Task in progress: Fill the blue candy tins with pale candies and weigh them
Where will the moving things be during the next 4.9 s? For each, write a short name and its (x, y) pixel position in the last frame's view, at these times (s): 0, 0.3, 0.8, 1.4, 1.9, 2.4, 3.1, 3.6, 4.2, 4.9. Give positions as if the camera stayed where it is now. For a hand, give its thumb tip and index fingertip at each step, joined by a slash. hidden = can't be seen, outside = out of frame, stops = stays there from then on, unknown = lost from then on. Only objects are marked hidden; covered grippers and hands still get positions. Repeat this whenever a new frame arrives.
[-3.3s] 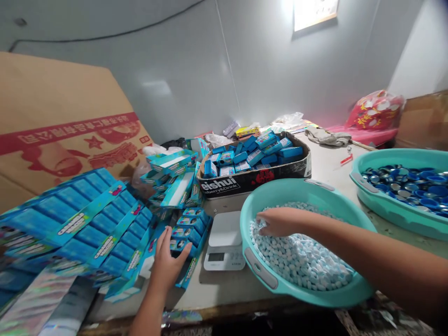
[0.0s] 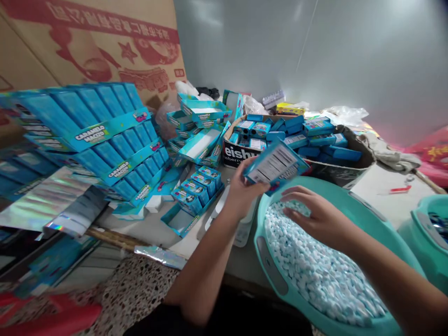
blue candy tin: (275, 166) (219, 151) (261, 170) (281, 186) (278, 206) (282, 210) (283, 209) (297, 186) (295, 184) (301, 188)
left hand: (270, 184)/(255, 160) (237, 167)/(231, 164) (277, 188)/(264, 177) (289, 203)/(280, 176) (239, 244)/(239, 230) (238, 245)/(238, 228) (260, 231)/(247, 193) (310, 194)/(297, 176) (303, 194)/(292, 175) (303, 199)/(296, 181)
right hand: (282, 210)/(277, 203) (266, 246)/(269, 205) (293, 224)/(291, 211) (293, 183)/(279, 184) (295, 176)/(278, 188) (300, 178)/(282, 188) (313, 173)/(290, 179) (287, 257)/(287, 221) (289, 220)/(288, 207) unknown

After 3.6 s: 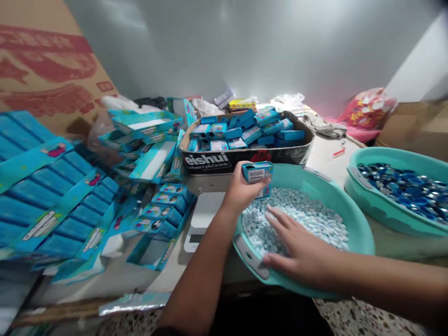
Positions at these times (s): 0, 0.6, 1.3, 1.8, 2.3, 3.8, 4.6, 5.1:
blue candy tin: (258, 177) (257, 176) (263, 177) (254, 171) (252, 170) (271, 190) (272, 189) (265, 183)
handful of pale candies: hidden hidden hidden (262, 209) (272, 193) (285, 164) (272, 166) hidden
left hand: (269, 181)/(256, 168) (265, 183)/(252, 168) (267, 187)/(258, 172) (261, 177)/(249, 166) (260, 174)/(247, 166) (277, 200)/(272, 188) (278, 202)/(273, 185) (269, 194)/(259, 179)
right hand: (263, 246)/(259, 212) (262, 209)/(260, 198) unknown

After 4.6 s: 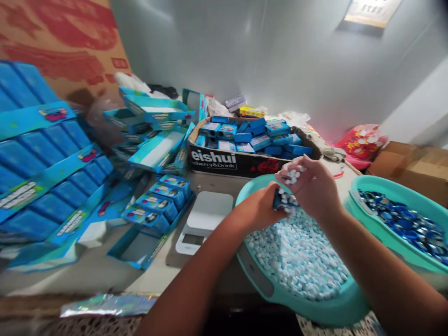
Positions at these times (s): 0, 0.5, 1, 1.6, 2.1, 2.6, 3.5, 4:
blue candy tin: (283, 199) (276, 191) (269, 191) (270, 189) (262, 175) (268, 180) (270, 188) (269, 190)
left hand: (288, 213)/(285, 195) (278, 203)/(269, 186) (275, 197)/(273, 184) (276, 194)/(275, 178) (269, 179)/(259, 157) (277, 181)/(259, 155) (277, 194)/(270, 176) (273, 201)/(274, 182)
right hand: (302, 156)/(297, 168) (277, 183)/(279, 183) (272, 184)/(272, 188) (273, 176)/(269, 179) (285, 178)/(277, 175) (254, 223)/(257, 225) unknown

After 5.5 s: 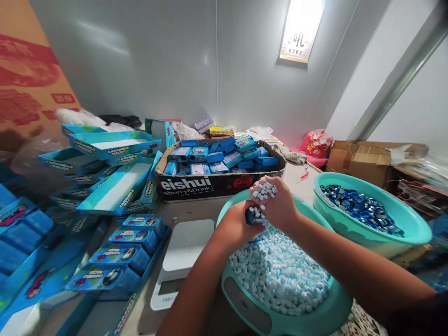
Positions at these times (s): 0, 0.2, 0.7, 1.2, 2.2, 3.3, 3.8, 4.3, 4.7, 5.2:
blue candy tin: (254, 216) (254, 217) (253, 214) (253, 212) (247, 208) (244, 209) (241, 206) (208, 203) (188, 230) (187, 231)
left hand: (263, 228)/(263, 211) (263, 229)/(262, 211) (262, 223)/(261, 208) (261, 220)/(260, 205) (258, 214)/(257, 199) (255, 212)/(248, 189) (252, 211)/(239, 187) (217, 201)/(202, 177) (191, 217)/(188, 199) (177, 217)/(177, 220)
right hand: (265, 179)/(265, 183) (266, 179)/(265, 183) (266, 180)/(264, 187) (262, 181)/(253, 189) (248, 199)/(247, 203) (249, 203)/(245, 208) (248, 207)/(242, 207) (237, 216)/(234, 210) (238, 253)/(235, 237) (244, 242)/(240, 240)

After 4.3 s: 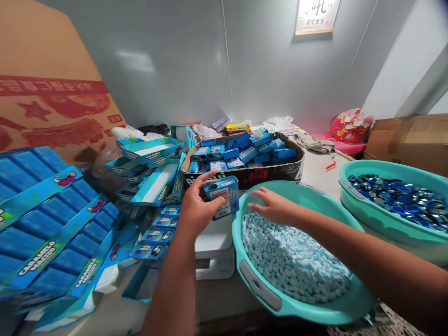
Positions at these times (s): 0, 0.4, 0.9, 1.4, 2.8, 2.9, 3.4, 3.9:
blue candy tin: (222, 196) (207, 219) (206, 220) (206, 220) (218, 214) (213, 216) (206, 220) (206, 220)
left hand: (229, 195)/(216, 174) (209, 209)/(206, 194) (197, 208)/(197, 211) (189, 201)/(191, 203) (217, 211)/(209, 194) (213, 215)/(208, 199) (198, 198)/(199, 196) (199, 195)/(203, 198)
right hand: (251, 208)/(249, 203) (253, 242)/(251, 228) (259, 232)/(255, 230) (256, 219)/(253, 219) (247, 211)/(253, 224) (247, 225)/(252, 227) (259, 245)/(255, 233) (260, 242)/(259, 237)

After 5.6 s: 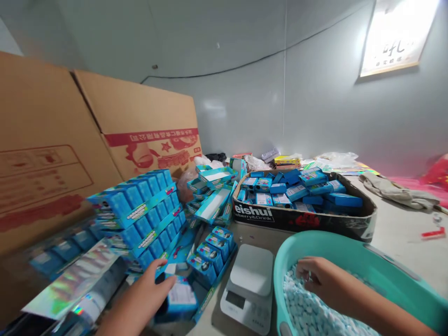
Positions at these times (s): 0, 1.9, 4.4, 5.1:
blue candy tin: (178, 297) (195, 272) stops
blue candy tin: hidden (336, 198) (310, 239) (305, 234)
left hand: (173, 268)/(170, 262) (194, 294)/(173, 284) (317, 246)/(309, 235) (312, 240)/(303, 231)
right hand: (309, 282)/(305, 286) (339, 203)/(336, 200) unknown

